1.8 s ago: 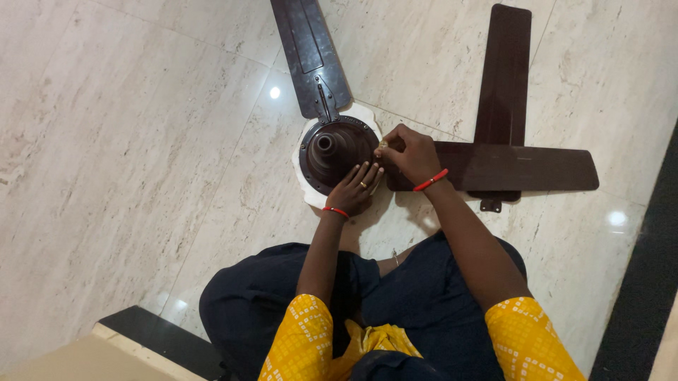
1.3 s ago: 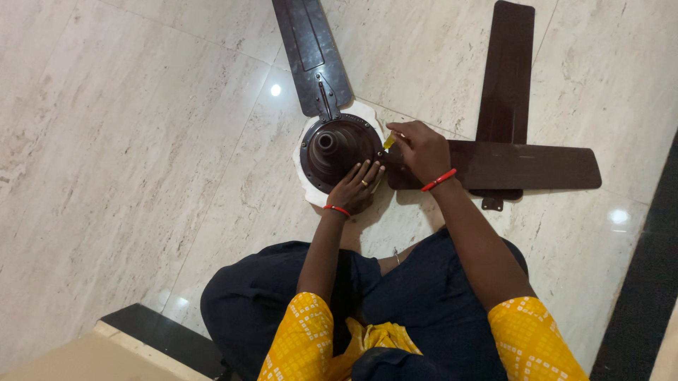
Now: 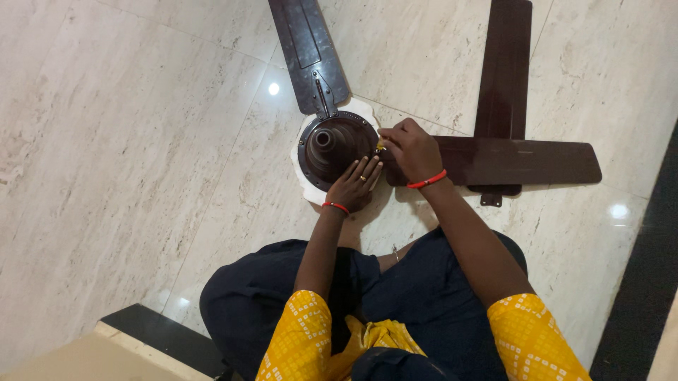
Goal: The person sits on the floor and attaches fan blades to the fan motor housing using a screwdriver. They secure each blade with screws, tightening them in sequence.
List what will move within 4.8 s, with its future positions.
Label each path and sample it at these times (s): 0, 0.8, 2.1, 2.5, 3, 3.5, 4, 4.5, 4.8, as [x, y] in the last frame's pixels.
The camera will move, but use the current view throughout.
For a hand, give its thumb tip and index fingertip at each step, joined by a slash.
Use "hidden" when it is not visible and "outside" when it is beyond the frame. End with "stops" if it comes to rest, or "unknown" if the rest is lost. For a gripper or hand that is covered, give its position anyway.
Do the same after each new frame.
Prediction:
right hand: [382, 140]/[381, 131] [380, 145]/[376, 136] [384, 138]/[380, 125] [378, 146]/[378, 133] [384, 152]/[375, 140] [386, 144]/[378, 130] [385, 143]/[381, 134] [382, 134]/[399, 130] [376, 136]/[399, 137]

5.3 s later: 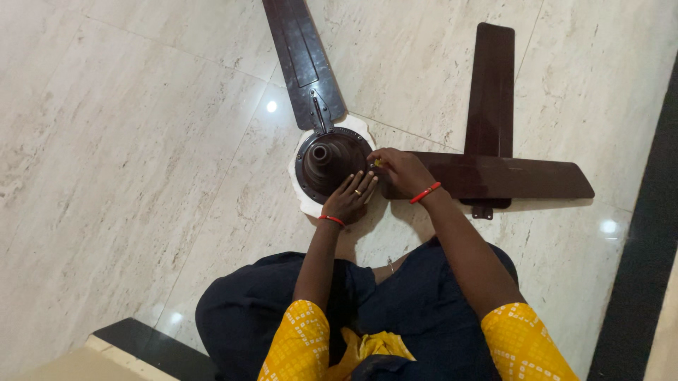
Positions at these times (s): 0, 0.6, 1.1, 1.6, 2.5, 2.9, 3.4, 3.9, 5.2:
yellow-handled screwdriver: [378, 163] [390, 153] [379, 161] [382, 164] [354, 139] [373, 123] [371, 133] [403, 119] [379, 147]
right hand: [378, 165]/[371, 156] [380, 148]/[399, 147] [383, 161]/[376, 152] [379, 172]/[382, 158] [380, 165]/[378, 142] [367, 152]/[366, 145] [381, 153]/[384, 127] [388, 147]/[424, 94] [375, 147]/[382, 130]

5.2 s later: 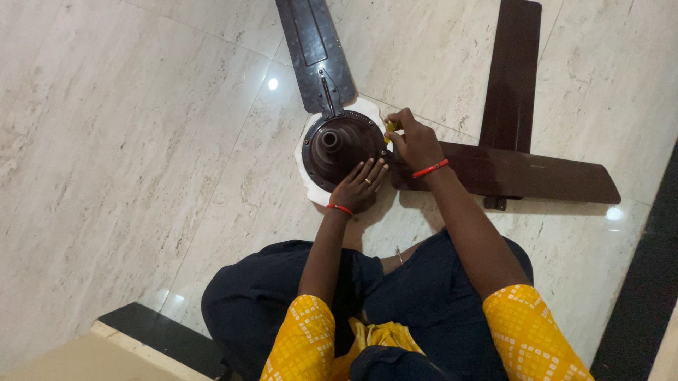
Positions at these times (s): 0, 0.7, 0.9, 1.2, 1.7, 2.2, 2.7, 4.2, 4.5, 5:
yellow-handled screwdriver: [389, 132] [395, 143] [393, 146] [394, 145] [418, 156] [446, 167] hidden [440, 199] stops
left hand: [375, 190]/[385, 165] [374, 191]/[385, 165] [376, 191]/[386, 165] [366, 187]/[368, 164] [353, 206]/[359, 198] [373, 219]/[365, 217] [372, 216]/[374, 207] [360, 189]/[359, 182] [377, 160]/[379, 154] [381, 156]/[385, 151]
right hand: [384, 132]/[392, 115] [393, 146]/[397, 134] [389, 149]/[396, 136] [394, 149]/[398, 136] [424, 157]/[435, 149] [461, 149]/[466, 138] [410, 166]/[424, 156] [399, 176]/[400, 168] stops

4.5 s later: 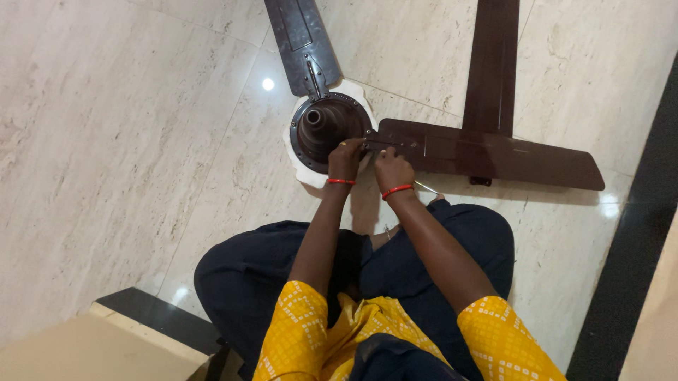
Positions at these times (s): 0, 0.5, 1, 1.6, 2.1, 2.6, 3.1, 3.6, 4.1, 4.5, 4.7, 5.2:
yellow-handled screwdriver: [424, 186] [424, 184] [424, 185] [420, 190] [417, 191] [417, 192] [418, 193] [409, 174] [398, 147] [392, 144] [389, 144] [383, 142]
dark brown fan blade: [488, 156] [485, 169] [487, 156] [488, 158] [486, 157] [486, 158] [487, 159] [490, 160] [488, 171] stops
left hand: [362, 147]/[364, 140] [366, 143]/[370, 138] [363, 146]/[367, 143] [370, 145]/[367, 145] [364, 147]/[366, 123] [372, 147]/[361, 122] [373, 150]/[357, 120] [347, 158]/[353, 134] [320, 197]/[313, 171] [338, 209]/[330, 181] stops
right hand: [385, 162]/[387, 156] [382, 161]/[385, 155] [382, 162]/[385, 154] [380, 163]/[385, 157] [379, 166]/[385, 161] [379, 164]/[382, 151] [380, 165]/[384, 152] [390, 159]/[385, 142] [393, 147]/[402, 134] [394, 147]/[394, 136] [390, 145]/[389, 133] [390, 141]/[385, 125]

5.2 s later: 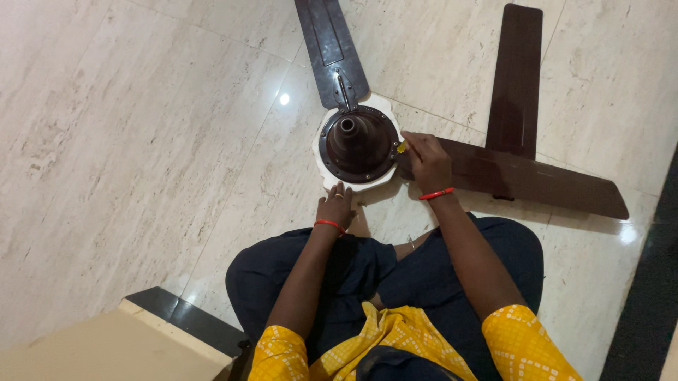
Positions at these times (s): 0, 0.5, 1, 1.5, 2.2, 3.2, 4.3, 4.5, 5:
yellow-handled screwdriver: [403, 148] [403, 151] [396, 153] [402, 149] [401, 147] [442, 170] [445, 183] [448, 181] [450, 175]
right hand: [409, 147]/[405, 131] [395, 148]/[411, 145] [394, 152]/[396, 139] [405, 150]/[405, 133] [403, 148]/[405, 133] [390, 154]/[392, 150] [396, 164]/[400, 141] [398, 163]/[396, 141] [394, 158]/[398, 148]

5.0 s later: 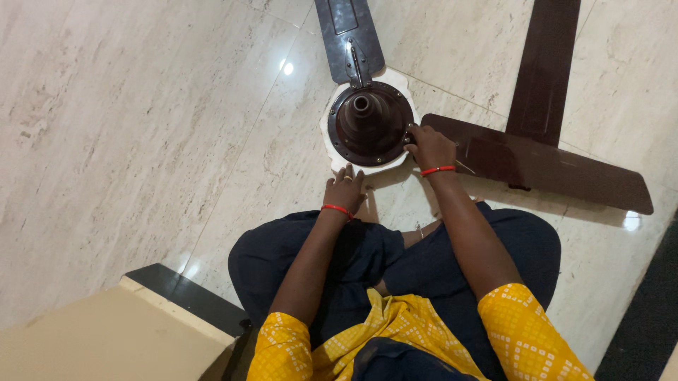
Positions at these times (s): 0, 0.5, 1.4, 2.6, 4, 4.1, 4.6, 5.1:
yellow-handled screwdriver: [462, 165] [458, 162] [463, 160] [458, 162] [426, 129] [427, 129] [413, 133] [413, 130]
right hand: [405, 145]/[409, 135] [409, 140]/[408, 137] [406, 144]/[408, 132] [403, 146]/[406, 127] [414, 120]/[421, 115] [414, 121]/[421, 115] [413, 132]/[415, 120] [414, 121]/[414, 108]

